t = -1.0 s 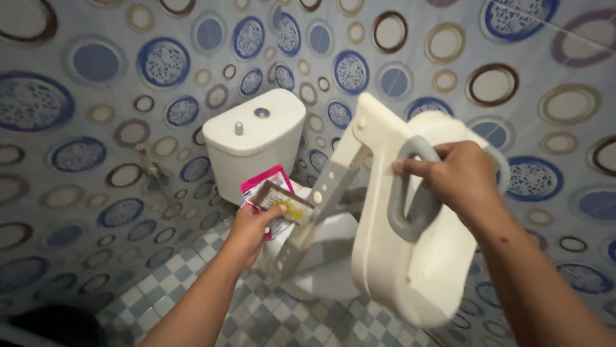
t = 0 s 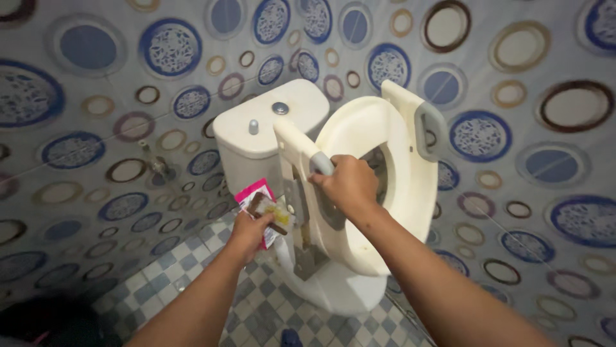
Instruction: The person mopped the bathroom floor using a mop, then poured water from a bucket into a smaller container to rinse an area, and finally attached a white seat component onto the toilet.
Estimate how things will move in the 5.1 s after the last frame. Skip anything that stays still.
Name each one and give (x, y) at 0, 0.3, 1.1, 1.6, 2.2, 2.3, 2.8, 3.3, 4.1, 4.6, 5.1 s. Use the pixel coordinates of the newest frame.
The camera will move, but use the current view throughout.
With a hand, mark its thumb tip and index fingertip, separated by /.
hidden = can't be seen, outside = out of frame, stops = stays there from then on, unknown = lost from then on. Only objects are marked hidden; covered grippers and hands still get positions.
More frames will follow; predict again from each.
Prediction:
cream potty training seat with grey handles: (364, 188) (344, 176) (326, 164) (324, 164) (313, 160) stops
bunch of pink and brown sachets: (264, 209) (263, 207) (241, 198) (234, 197) (193, 168) (187, 147) (251, 117) (257, 112) stops
bidet sprayer with hose: (148, 153) (148, 153) (148, 153) (148, 153) (148, 153) (148, 153) (158, 169) (158, 165) (252, 107) (343, 154) (346, 152)
left hand: (272, 215)/(270, 209) (272, 214)/(270, 209) (251, 199)/(249, 195) (242, 193)/(239, 191) (181, 153)/(203, 154) (159, 146)/(184, 150) (177, 177)/(166, 162) (175, 168)/(176, 165) (251, 140)/(259, 151) (299, 201)/(298, 220) (336, 220)/(312, 257)
right hand: (310, 178)/(327, 175) (299, 175)/(317, 173) (273, 161)/(289, 154) (266, 157)/(288, 140) (206, 169)/(209, 141) (204, 146)/(210, 118) (265, 119)/(266, 114) (260, 116)/(256, 104) (256, 120)/(252, 134) (365, 149)/(361, 151) (353, 145)/(351, 145)

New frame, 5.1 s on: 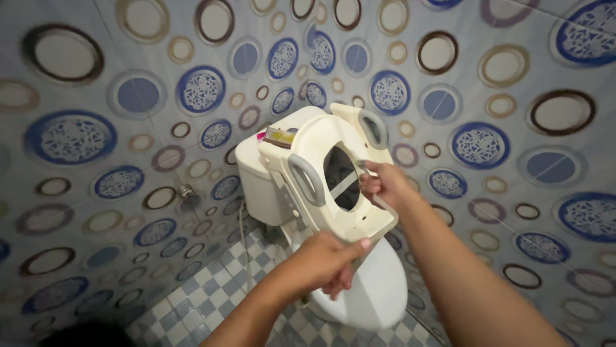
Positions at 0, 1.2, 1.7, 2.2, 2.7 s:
bidet sprayer with hose: (369, 176) (337, 204) (338, 178) (365, 145) (401, 173)
left hand: (367, 242)/(345, 280) (345, 264)/(329, 300) (346, 267)/(337, 292) (363, 246)/(348, 274) (384, 269)/(376, 288)
right hand: (366, 167)/(364, 167) (330, 198)/(333, 202) (337, 168)/(332, 168) (363, 138)/(355, 136) (400, 167)/(400, 170)

